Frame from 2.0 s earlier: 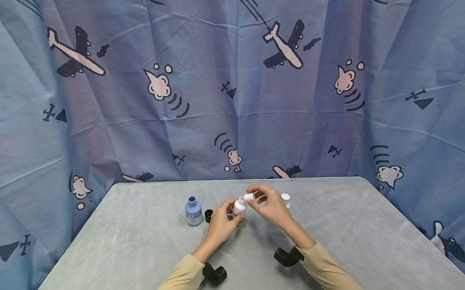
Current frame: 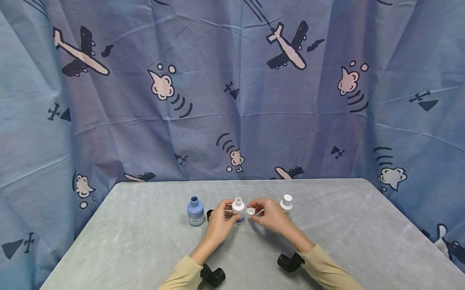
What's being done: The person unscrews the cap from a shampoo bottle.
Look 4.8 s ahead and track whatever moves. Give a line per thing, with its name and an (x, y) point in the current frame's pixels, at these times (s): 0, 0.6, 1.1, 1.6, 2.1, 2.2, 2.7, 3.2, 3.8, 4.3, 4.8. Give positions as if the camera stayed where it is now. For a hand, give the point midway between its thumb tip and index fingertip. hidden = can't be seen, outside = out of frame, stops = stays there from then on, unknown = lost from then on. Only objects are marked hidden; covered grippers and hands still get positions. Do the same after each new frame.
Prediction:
left hand: (245, 207) (245, 208) (244, 210) (242, 207) (255, 201) (260, 201) (276, 206) (286, 214) (291, 208) stops
right hand: (257, 212) (257, 216) (259, 216) (263, 209) (275, 204) (278, 203) (297, 206) (309, 203) (307, 199) (303, 198) (300, 199)

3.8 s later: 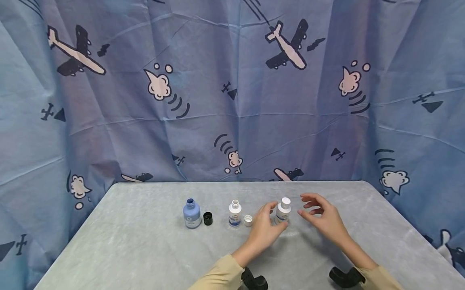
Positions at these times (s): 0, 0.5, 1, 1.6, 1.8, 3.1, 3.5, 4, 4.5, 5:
right hand: (306, 202) (302, 201) (298, 202) (298, 204) (296, 202) (294, 198) (294, 199) stops

